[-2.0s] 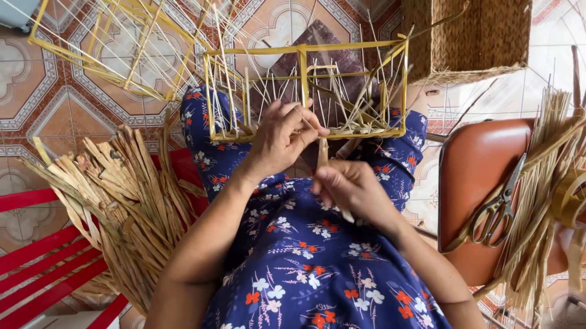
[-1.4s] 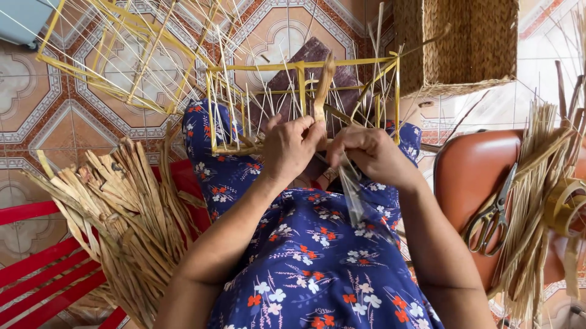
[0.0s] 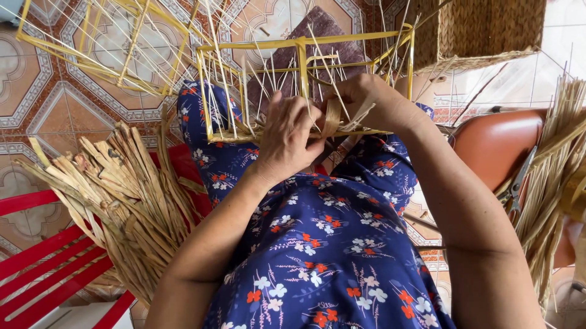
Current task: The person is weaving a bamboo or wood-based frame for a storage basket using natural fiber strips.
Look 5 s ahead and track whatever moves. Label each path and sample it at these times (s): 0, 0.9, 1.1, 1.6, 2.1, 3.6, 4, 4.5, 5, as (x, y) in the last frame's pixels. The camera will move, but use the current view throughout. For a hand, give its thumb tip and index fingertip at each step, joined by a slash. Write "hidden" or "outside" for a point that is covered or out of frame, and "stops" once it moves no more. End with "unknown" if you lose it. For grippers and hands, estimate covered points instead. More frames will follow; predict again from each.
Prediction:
short pale fiber strip: (333, 114) (335, 147) (348, 163) (353, 161) (340, 116) (338, 116) (339, 115) (341, 122) (342, 122)
left hand: (325, 140)/(314, 118) (329, 128)/(317, 123) (328, 129)/(318, 124) (330, 140)/(328, 131) (331, 120)/(325, 122) (340, 136)/(328, 115) (342, 135)/(327, 119) (338, 137)/(327, 110) (338, 131)/(329, 130)
right hand: (331, 110)/(327, 103) (348, 160)/(342, 176) (371, 180)/(362, 188) (357, 161)/(352, 180) (364, 126)/(352, 112) (352, 100)/(341, 92) (354, 111)/(360, 103) (349, 131)/(349, 122) (368, 144)/(372, 140)

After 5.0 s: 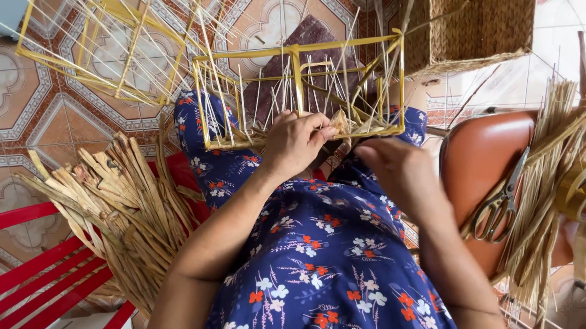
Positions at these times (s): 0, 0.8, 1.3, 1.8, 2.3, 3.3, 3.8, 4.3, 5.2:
short pale fiber strip: (339, 123) (345, 144) (349, 127) (338, 117) (344, 120) (340, 129) (340, 126) (354, 148) (345, 126)
left hand: (335, 133)/(326, 132) (339, 134)/(335, 131) (338, 135)/(331, 126) (337, 116)/(329, 128) (344, 142)/(335, 121) (337, 141)/(328, 113) (341, 135)/(335, 128) (339, 132)/(327, 120) (338, 127)/(342, 122)
right hand: (364, 145)/(368, 142) (351, 160)/(354, 165) (373, 120)/(360, 120) (354, 117)/(337, 98) (360, 106)/(347, 98) (341, 125)/(341, 112) (364, 141)/(360, 138) (370, 157)/(367, 164) (362, 134)/(353, 126)

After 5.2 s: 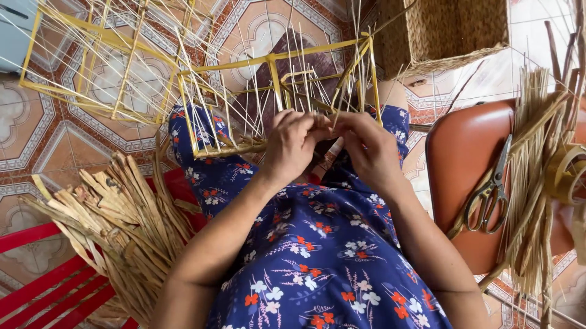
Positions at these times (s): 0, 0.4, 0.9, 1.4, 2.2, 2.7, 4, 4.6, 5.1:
yellow wire basket frame with spokes: (278, 97) (281, 95) (277, 94) (280, 96) (282, 97) (284, 96) (289, 89) (277, 87) (255, 85)
short pale fiber strip: (331, 128) (335, 122) (336, 122) (335, 127) (341, 134) (344, 142) (333, 151) stops
left hand: (325, 130)/(329, 124) (330, 119)/(328, 116) (330, 138)/(324, 114) (343, 134)/(327, 123) (331, 130)/(333, 115) (337, 128)/(337, 128) (268, 150)/(253, 132) (261, 147)/(257, 140) (244, 143)/(238, 139)
right hand: (347, 134)/(338, 127) (340, 120)/(325, 102) (341, 115)/(339, 112) (344, 122)/(341, 113) (361, 138)/(363, 135) (350, 149)/(346, 167) (370, 131)/(374, 111) (370, 131)/(372, 116) (406, 142)/(410, 124)

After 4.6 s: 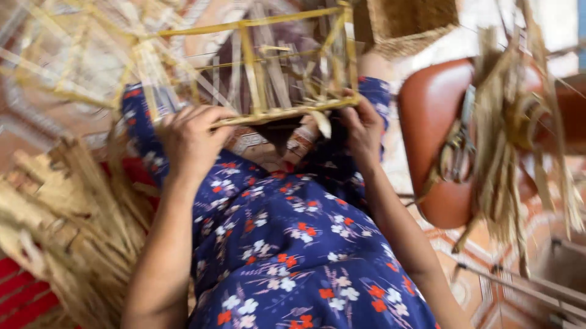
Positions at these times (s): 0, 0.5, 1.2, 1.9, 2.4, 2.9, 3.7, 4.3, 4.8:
yellow wire basket frame with spokes: (249, 69) (227, 67) (228, 71) (222, 66) (232, 63) (241, 83) stops
long tan fiber strip: hidden hidden hidden (558, 165) (579, 192) (537, 160) (443, 168) (456, 107) (456, 107)
left hand: (236, 125)/(231, 116) (217, 124)/(211, 120) (216, 126)/(208, 120) (211, 126)/(201, 123) (205, 128)/(183, 105) (316, 182)/(323, 166) (255, 178)/(264, 172) (268, 168)/(270, 161) (243, 157)/(247, 148)
right hand: (346, 107)/(346, 92) (381, 112)/(383, 94) (516, 170)/(512, 174) (538, 175)/(542, 176) (551, 181)/(554, 174) (405, 174)/(400, 170) (582, 171)/(573, 174) unknown

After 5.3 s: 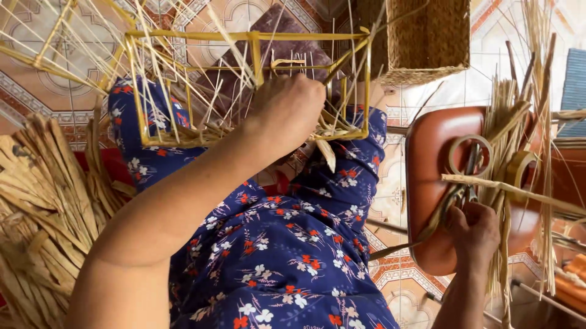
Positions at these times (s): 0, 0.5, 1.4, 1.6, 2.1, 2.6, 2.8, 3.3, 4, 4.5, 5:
metal scissors: (470, 187) (504, 234) (398, 159) (392, 154) (391, 147) (390, 147) (387, 147) (377, 146) (402, 186) (354, 204) (448, 209)
tapered olive-tan fiber strip: (348, 57) (344, 60) (337, 54) (337, 57) (339, 60) (335, 67) (336, 68) (336, 74) (286, 88) (270, 164) (294, 190)
left hand: (309, 97)/(307, 106) (322, 89)/(315, 90) (324, 74)/(316, 76) (326, 74)/(317, 73) (328, 75)/(319, 75) (327, 81)/(318, 80) (330, 83)/(320, 82) (331, 88)/(322, 83) (271, 104)/(286, 105) (239, 196)/(258, 191) (266, 208)/(276, 210)
right hand: (453, 209)/(471, 206) (512, 262)/(525, 235) (408, 191)/(419, 151) (405, 189)/(416, 148) (400, 183)/(414, 143) (403, 172)/(410, 149) (399, 175)/(409, 149) (382, 168)/(398, 144) (405, 217)/(411, 180) (369, 246)/(347, 189) (432, 205)/(452, 180)

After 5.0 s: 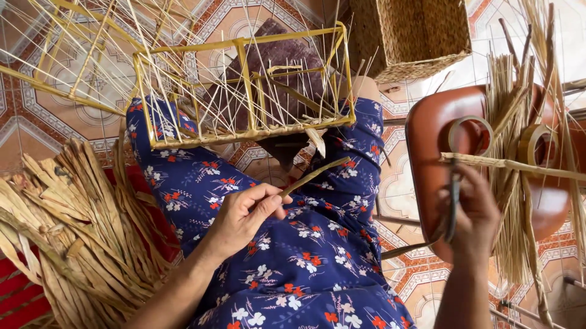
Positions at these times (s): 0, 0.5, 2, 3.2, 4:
yellow wire basket frame with spokes: (245, 87) (245, 87) (247, 99) stops
metal scissors: (453, 196) (492, 196) stops
tapered olive-tan fiber strip: (302, 181) (345, 187) (340, 152) (367, 138) (324, 129)
left hand: (278, 199)/(287, 201) (316, 206)/(325, 207) (307, 146)/(306, 132) (309, 146)/(309, 139) (313, 140)/(307, 139)
right hand: (439, 194)/(457, 170) (439, 202)/(445, 185) (352, 156)/(355, 144) (321, 152)/(320, 143) (328, 118)/(329, 113)

